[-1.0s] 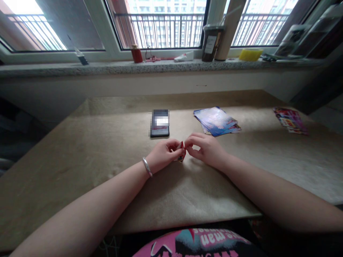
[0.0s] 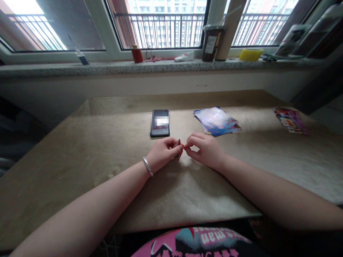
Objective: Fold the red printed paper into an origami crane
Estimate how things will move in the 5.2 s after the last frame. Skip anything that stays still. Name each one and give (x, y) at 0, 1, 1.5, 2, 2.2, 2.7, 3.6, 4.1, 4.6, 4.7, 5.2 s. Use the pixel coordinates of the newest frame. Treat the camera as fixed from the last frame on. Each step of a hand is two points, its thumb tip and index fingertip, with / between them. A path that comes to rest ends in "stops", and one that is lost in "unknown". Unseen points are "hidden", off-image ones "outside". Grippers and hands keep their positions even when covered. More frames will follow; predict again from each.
red printed origami crane: (180, 150) (179, 145) (181, 148) (180, 149) (180, 149) (178, 147) (179, 145) (179, 145) (181, 142) (182, 142) (184, 139)
left hand: (185, 148)/(179, 151) (182, 148)/(178, 150) (185, 146)/(182, 149) (186, 146)/(181, 151) (185, 145)/(179, 151) (184, 144)/(179, 148) (183, 145)/(180, 149) (182, 141)/(180, 146) (185, 144)/(181, 146) (184, 145)/(182, 146) (185, 147)/(182, 140)
right hand: (187, 148)/(188, 150) (184, 149)/(187, 150) (187, 147)/(189, 147) (187, 145)/(188, 148) (187, 146)/(189, 149) (185, 145)/(187, 148) (183, 148)/(186, 148) (179, 150)/(183, 151) (183, 144)/(186, 146) stops

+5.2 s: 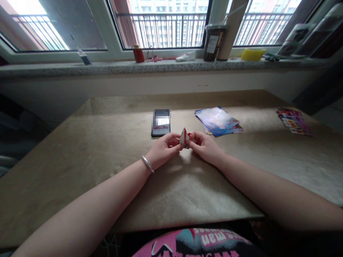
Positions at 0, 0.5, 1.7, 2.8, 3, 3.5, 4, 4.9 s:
left hand: (186, 147)/(183, 140) (184, 144)/(184, 140) (181, 143)/(182, 140) (181, 140)/(177, 142) (180, 138)/(177, 142) (180, 139)/(175, 143) (183, 140)/(178, 143) (182, 141)/(178, 143)
right hand: (185, 142)/(188, 143) (189, 137)/(189, 141) (186, 139)/(187, 140) (184, 140)/(185, 142) (185, 140)/(186, 142) (190, 141)/(194, 141) (192, 141)/(194, 141) (184, 142)/(184, 140)

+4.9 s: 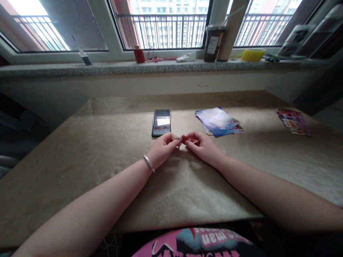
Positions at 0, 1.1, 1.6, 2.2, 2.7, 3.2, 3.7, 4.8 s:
right hand: (185, 142)/(185, 141) (185, 142)/(186, 143) (184, 143)/(184, 144) (185, 144)/(186, 144) (185, 141)/(190, 144) (186, 140)/(189, 143) (185, 138)/(185, 140) (188, 135)/(185, 138)

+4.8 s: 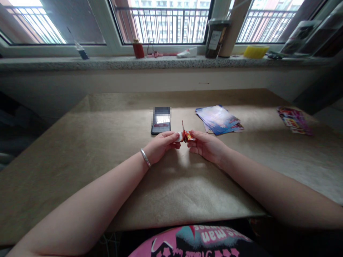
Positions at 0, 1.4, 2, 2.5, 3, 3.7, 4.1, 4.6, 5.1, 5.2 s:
red printed origami crane: (185, 136) (184, 136) (184, 136) (183, 135) (183, 135) (187, 131) (196, 124) (188, 132) (191, 129) (192, 128)
left hand: (181, 135)/(182, 139) (178, 134)/(182, 138) (178, 134)/(179, 138) (178, 135)/(178, 140) (175, 131)/(178, 136) (174, 129)/(172, 140) (167, 125)/(167, 137) (176, 135)/(172, 141) (181, 136)/(180, 144) (181, 136)/(180, 144)
right hand: (188, 132)/(186, 136) (187, 134)/(183, 136) (188, 133)/(186, 135) (189, 133)/(186, 135) (188, 132)/(184, 134) (198, 122)/(201, 134) (208, 116)/(210, 128) (200, 122)/(203, 133) (198, 126)/(199, 127) (196, 130)/(200, 128)

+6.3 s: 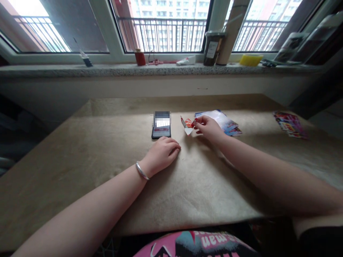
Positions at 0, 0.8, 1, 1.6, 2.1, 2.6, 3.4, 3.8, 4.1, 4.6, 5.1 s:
red printed origami crane: (188, 125) (178, 118) stops
blue and red printed paper sheet: (219, 120) (219, 120) (219, 120) (219, 120) (216, 120) (210, 126) (197, 141) (195, 140) (195, 140) (195, 141) (195, 146)
left hand: (180, 150)/(184, 151) (178, 149)/(181, 149) (178, 149)/(181, 149) (178, 150)/(182, 150) (179, 151)/(182, 150) (179, 151)/(183, 150) (185, 161)/(190, 148) (185, 159)/(187, 152) (185, 157)/(186, 152) (186, 162)/(186, 147) (184, 161)/(187, 150)
right hand: (191, 123)/(195, 124) (182, 118)/(182, 116) (183, 121)/(183, 114) (211, 132)/(209, 126) (212, 133)/(212, 128) (206, 139)/(204, 135) (202, 155)/(197, 151) (205, 157)/(196, 148) (208, 153)/(201, 150) (212, 148)/(209, 151) (211, 147)/(207, 149)

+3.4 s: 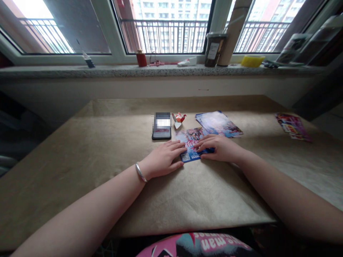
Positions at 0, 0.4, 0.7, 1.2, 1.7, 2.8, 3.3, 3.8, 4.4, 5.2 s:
blue and red printed paper sheet: (193, 144) (192, 144) (192, 143) (192, 144) (192, 149) (191, 159) (192, 157) (189, 156) stops
left hand: (183, 164)/(188, 150) (183, 161)/(186, 154) (184, 159)/(185, 154) (184, 164)/(185, 149) (182, 163)/(186, 152) (186, 164)/(193, 153) (187, 164)/(193, 154) (180, 159)/(184, 155) (175, 158)/(182, 155) (176, 157)/(181, 153)
right hand: (201, 157)/(196, 154) (204, 159)/(195, 150) (207, 155)/(200, 152) (211, 150)/(208, 153) (210, 149)/(206, 151) (192, 143)/(186, 143) (197, 144)/(190, 145) (201, 155)/(191, 152) (198, 155)/(187, 152) (192, 157)/(182, 147)

